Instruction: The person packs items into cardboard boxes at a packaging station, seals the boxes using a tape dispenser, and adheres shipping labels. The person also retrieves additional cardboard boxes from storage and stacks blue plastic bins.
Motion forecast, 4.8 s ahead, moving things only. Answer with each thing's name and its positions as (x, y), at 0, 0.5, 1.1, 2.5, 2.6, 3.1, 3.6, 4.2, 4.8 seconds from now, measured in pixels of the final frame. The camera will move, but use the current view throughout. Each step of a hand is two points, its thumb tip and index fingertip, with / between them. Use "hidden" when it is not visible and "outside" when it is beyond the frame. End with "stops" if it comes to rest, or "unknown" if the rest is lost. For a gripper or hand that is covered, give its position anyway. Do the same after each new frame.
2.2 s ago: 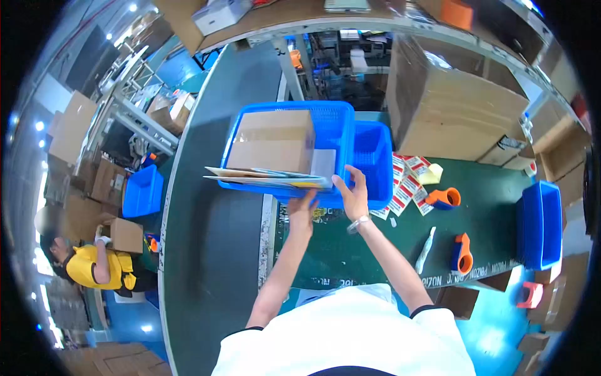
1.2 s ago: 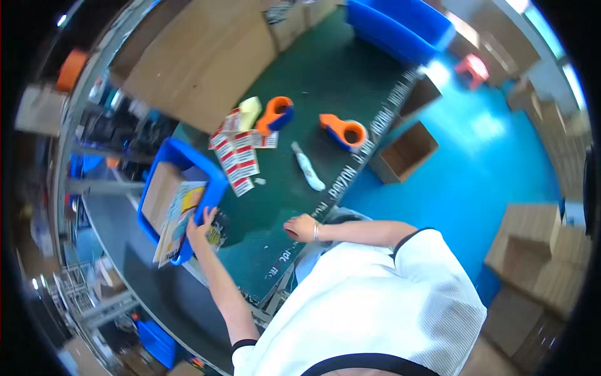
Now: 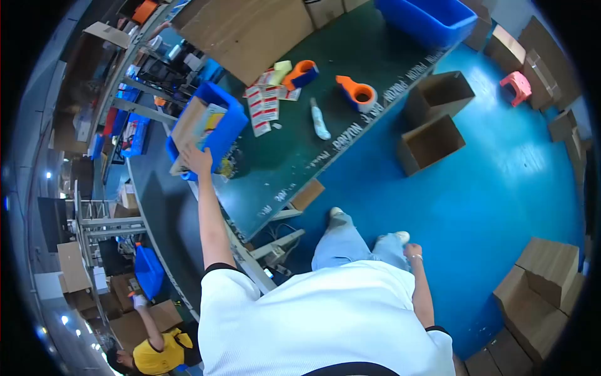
cardboard shipping box: hidden hidden hidden hidden hidden hidden (570, 259) (461, 342) (358, 324)
cardboard shipping box: hidden hidden (564, 285) hidden hidden (568, 281) (569, 255) (508, 284) (438, 41)
left hand: (209, 149)/(186, 141) (419, 225)/(421, 217) (474, 216)/(471, 218) (573, 276)/(575, 272) (572, 275)/(574, 271) (572, 264)/(570, 256) (551, 258)/(543, 263) (450, 339)/(447, 338) (359, 327)/(359, 320)
right hand: (407, 244)/(407, 245) (455, 287)/(452, 288) (454, 303)/(448, 305) (541, 294)/(540, 288) (546, 299)/(544, 294) (559, 284)/(556, 285) (556, 268)/(555, 270) (527, 285)/(528, 282) (481, 81)/(484, 85)

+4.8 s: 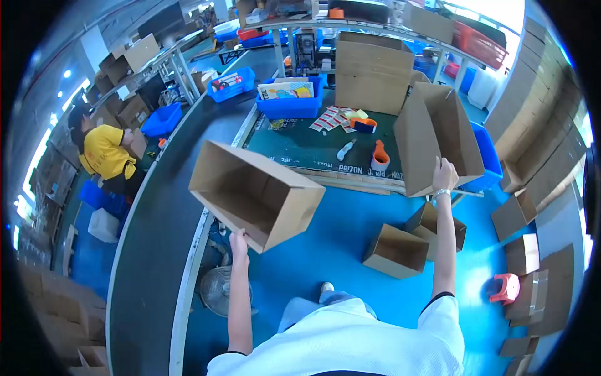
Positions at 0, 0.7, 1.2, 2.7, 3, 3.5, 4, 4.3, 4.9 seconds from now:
cardboard shipping box: (255, 195) (258, 91) (261, 63) (272, 71) (275, 85) (275, 95) (276, 95) (276, 96) (271, 99)
cardboard shipping box: (437, 139) (416, 123) stops
colorful flat paper gift bags: (285, 90) (282, 84) (267, 43) hidden (271, 84) hidden hidden hidden hidden
brown MarTube product box: (291, 81) (291, 81) hidden (267, 54) (269, 56) (269, 56) hidden hidden hidden
orange and blue tape dispenser: (379, 156) (379, 156) (379, 156) (379, 156) (379, 156) (379, 156) (380, 153) (383, 159) (285, 95)
left hand: (242, 230)/(246, 229) (280, 109)/(286, 119) (273, 82)/(278, 90) (251, 86)/(241, 75) (259, 98)/(252, 90) (277, 101)/(272, 87) (280, 103)/(276, 92) (280, 102)/(275, 91) (272, 102)/(275, 99)
right hand: (438, 159)/(441, 166) (308, 85)/(312, 78) (294, 44)/(295, 43) (285, 73)/(289, 61) (299, 84)/(299, 83) (298, 88)/(303, 85) (368, 144)/(379, 144) (373, 151)/(385, 155) (286, 91)/(294, 91)

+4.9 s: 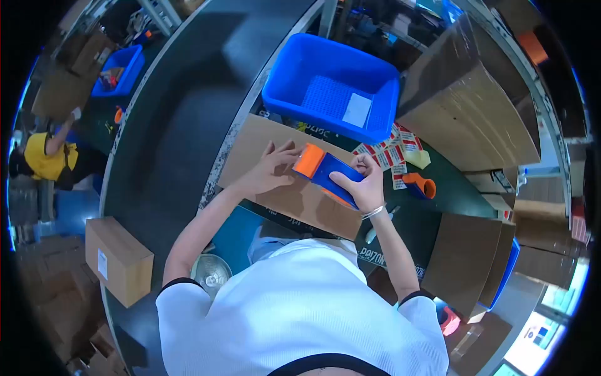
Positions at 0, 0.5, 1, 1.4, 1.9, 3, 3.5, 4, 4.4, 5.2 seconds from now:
cardboard shipping box: (293, 177) (286, 176) (295, 175) (303, 179) (300, 177) (301, 193) (302, 186) (303, 190) stops
orange and blue tape dispenser: (329, 173) (301, 167) (301, 169) (395, 226) (412, 229) (415, 233) stops
white shipping label: (357, 110) (357, 110) (357, 110) (357, 110) (357, 110) (359, 109) (342, 95) (308, 212) (295, 251) (304, 196)
left hand: (294, 183)/(302, 159) (226, 136)/(230, 138) (245, 153)/(241, 126) (256, 172)/(251, 126) (235, 133)/(253, 139) (253, 178)/(248, 159) (266, 163)/(244, 137) (299, 188)/(304, 184) (284, 213)/(288, 211) (237, 242)/(236, 245)
right hand: (333, 178)/(350, 170) (310, 178)/(323, 178) (305, 173)/(321, 172) (390, 224)/(401, 219) (406, 225)/(410, 233) (353, 104)/(365, 103) (344, 102)/(346, 97) (314, 203)/(318, 187) (293, 223)/(294, 217) (304, 190)/(318, 165)

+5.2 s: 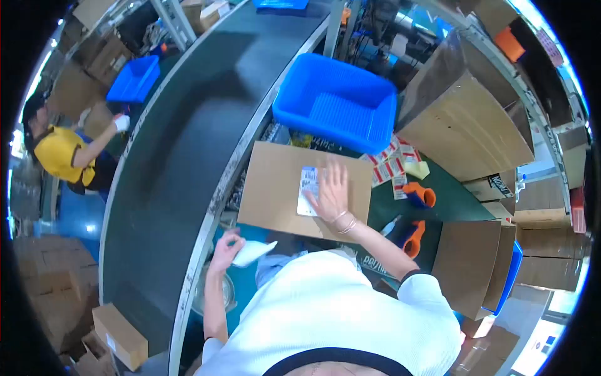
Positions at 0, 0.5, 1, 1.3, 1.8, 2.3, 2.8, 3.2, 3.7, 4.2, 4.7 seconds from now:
cardboard shipping box: (306, 191) (306, 191) (133, 163) stops
white shipping label: (310, 191) (311, 192) (113, 158) stops
white label backing paper: (253, 252) (254, 206) (235, 127) (451, 87) hidden hidden hidden hidden hidden hidden hidden
left hand: (243, 243)/(242, 246) (239, 210)/(243, 213) (228, 144)/(223, 141) (306, 202)/(298, 180) (297, 191)/(292, 178) (325, 158)/(320, 140) (325, 139)/(320, 120) (309, 120)/(308, 106) (320, 108)/(322, 97) stops
right hand: (310, 191)/(323, 168) (361, 157)/(363, 161) (248, 128)/(237, 129) (445, 88)/(447, 88) outside outside outside outside outside outside outside

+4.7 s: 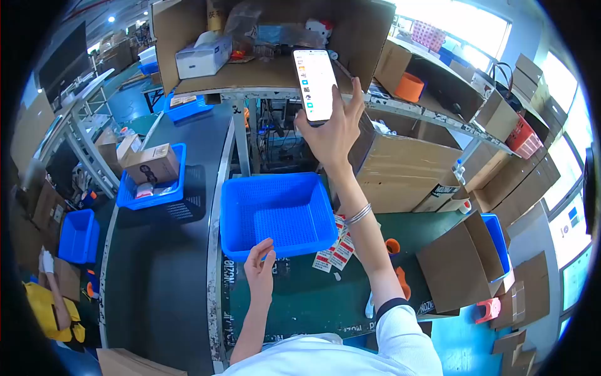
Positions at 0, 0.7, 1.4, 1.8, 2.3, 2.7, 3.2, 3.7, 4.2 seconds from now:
blue plastic bin: (278, 215) (278, 215) (278, 215) (280, 217) (279, 262) (279, 262) (279, 262) hidden hidden
smartphone: (316, 86) (316, 85) (296, 73) hidden hidden hidden hidden hidden hidden
blue plastic bin with boxed goods: (152, 176) (152, 176) (140, 206) (181, 208) (321, 254) (342, 281) (386, 339) hidden hidden
left hand: (274, 253)/(270, 242) (270, 252)/(267, 242) (156, 223)/(158, 228) (185, 240)/(180, 238) (302, 243)/(302, 238) (311, 267)/(316, 267) (413, 366)/(413, 366) unknown
right hand: (306, 111)/(334, 87) (304, 111)/(337, 100) (288, 139)/(307, 119) (271, 254)/(285, 248) (299, 311)/(307, 313) (354, 335)/(351, 343) outside outside unknown

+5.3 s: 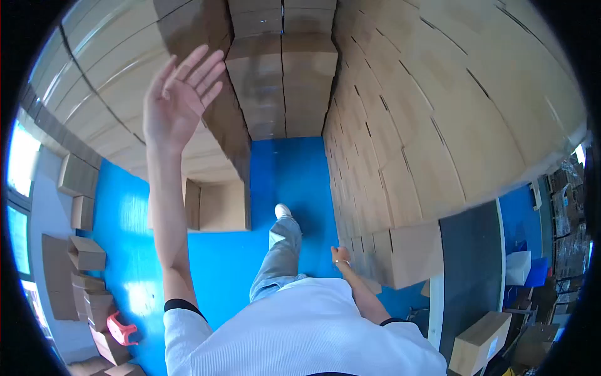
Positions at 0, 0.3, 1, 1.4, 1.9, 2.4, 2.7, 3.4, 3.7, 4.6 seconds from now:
open cardboard box: (255, 52) (255, 52) (255, 42) (252, 47) (249, 69) (254, 63) (270, 80) (252, 220) (228, 286) outside
open cardboard box: hidden hidden hidden hidden (257, 45) (255, 29) (265, 31) (208, 182) (197, 254) hidden
left hand: (170, 62)/(206, 50) (225, 48)/(231, 53) (262, 50)/(252, 47) (261, 60)/(252, 57) (262, 74)/(247, 75) (262, 92)/(249, 91) (279, 184)/(271, 188) (319, 318)/(318, 322) (348, 348)/(352, 349) outside
right hand: (330, 249)/(334, 252) (323, 191)/(329, 194) (287, 51)/(290, 53) (272, 27)/(275, 30) (252, 56)/(256, 59) (259, 40)/(261, 40) (270, 57)/(269, 51) (264, 217)/(260, 215) (216, 250)/(214, 250) outside

